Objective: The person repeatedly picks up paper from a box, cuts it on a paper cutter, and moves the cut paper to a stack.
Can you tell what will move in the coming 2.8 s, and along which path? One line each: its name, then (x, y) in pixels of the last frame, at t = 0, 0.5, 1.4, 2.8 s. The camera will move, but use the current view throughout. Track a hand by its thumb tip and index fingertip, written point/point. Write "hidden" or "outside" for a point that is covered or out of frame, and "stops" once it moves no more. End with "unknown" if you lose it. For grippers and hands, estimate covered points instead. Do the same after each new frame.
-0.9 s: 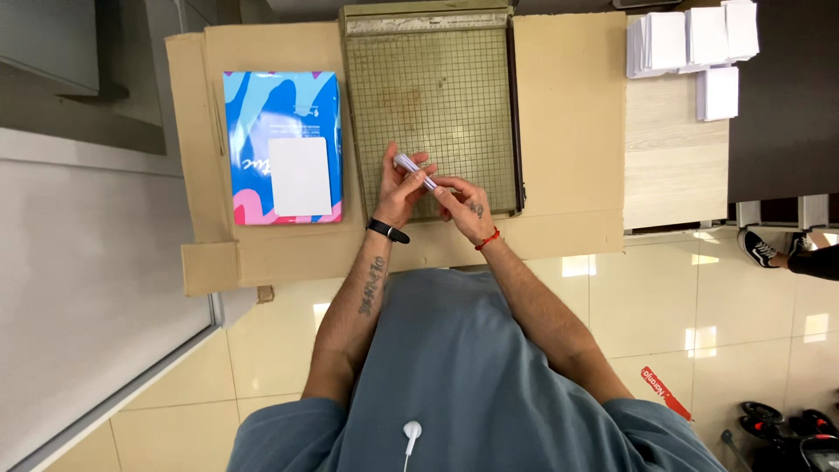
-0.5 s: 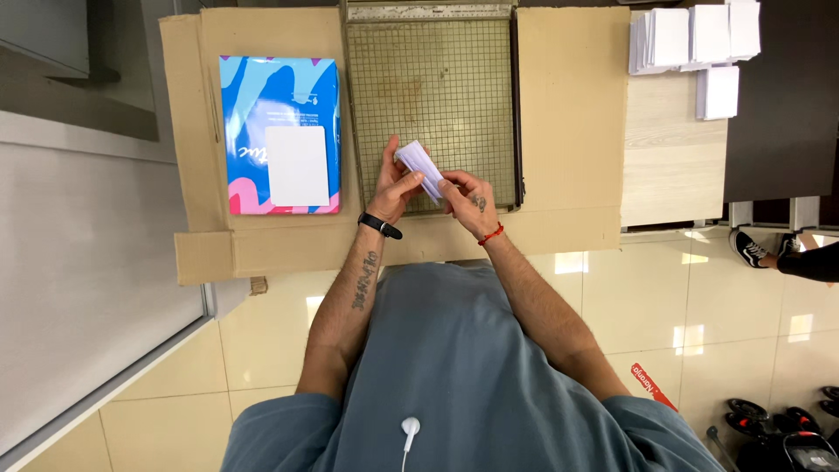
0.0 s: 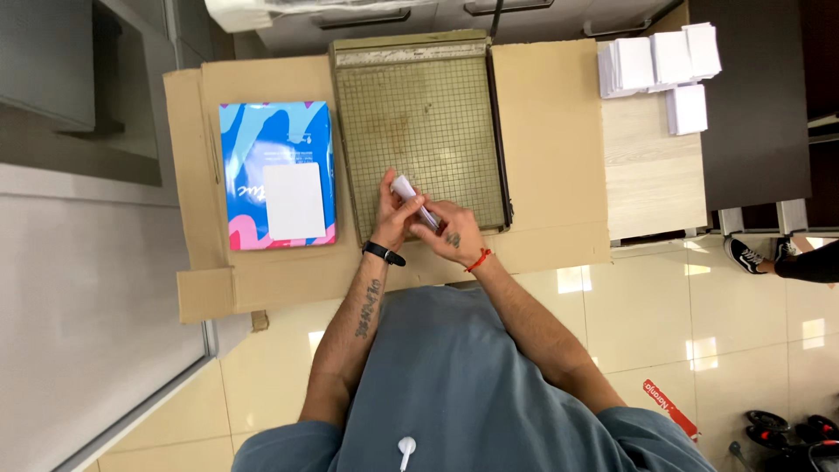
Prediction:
small bundle of white cut paper: (414, 202) (418, 201) (517, 198) (686, 117)
left hand: (423, 196)/(392, 169) (407, 202)/(412, 193) (502, 198)/(497, 195) (689, 119)/(664, 118)
right hand: (412, 224)/(416, 205) (432, 207)/(425, 200) (527, 205)/(529, 203) (700, 124)/(717, 129)

